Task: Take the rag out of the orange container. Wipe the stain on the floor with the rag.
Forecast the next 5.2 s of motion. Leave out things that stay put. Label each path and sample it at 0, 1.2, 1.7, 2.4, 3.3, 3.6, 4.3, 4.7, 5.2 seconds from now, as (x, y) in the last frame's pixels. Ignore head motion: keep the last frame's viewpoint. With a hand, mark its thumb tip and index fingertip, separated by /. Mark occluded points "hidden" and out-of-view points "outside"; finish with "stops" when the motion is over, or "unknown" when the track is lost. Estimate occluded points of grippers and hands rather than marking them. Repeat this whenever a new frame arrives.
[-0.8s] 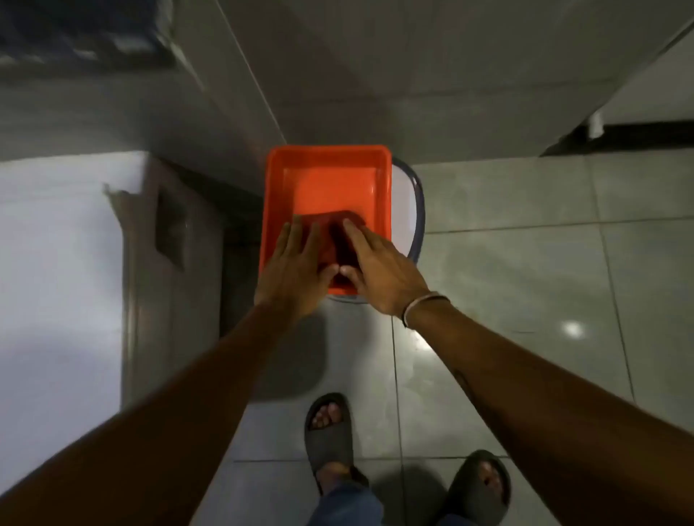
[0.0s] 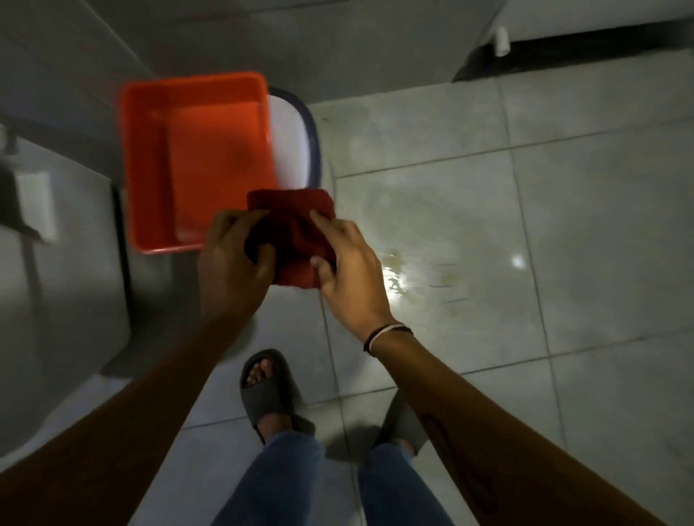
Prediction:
red rag: (291, 237) (418, 330) (443, 327) (405, 301) (382, 265) (425, 258) (426, 257) (480, 249) (407, 294)
left hand: (261, 248)/(260, 215) (377, 346)/(372, 303) (375, 348)/(375, 301) (370, 334)/(354, 279) (363, 323)/(343, 265) (359, 323)/(341, 265) (383, 300)/(366, 248) (388, 298)/(375, 238) (385, 301)/(376, 286)
right hand: (318, 259)/(315, 210) (397, 338)/(410, 312) (422, 325)/(442, 305) (384, 306)/(400, 283) (367, 283)/(378, 259) (401, 258)/(421, 241) (403, 273)/(416, 251) (458, 243)/(478, 226) (391, 304)/(407, 282)

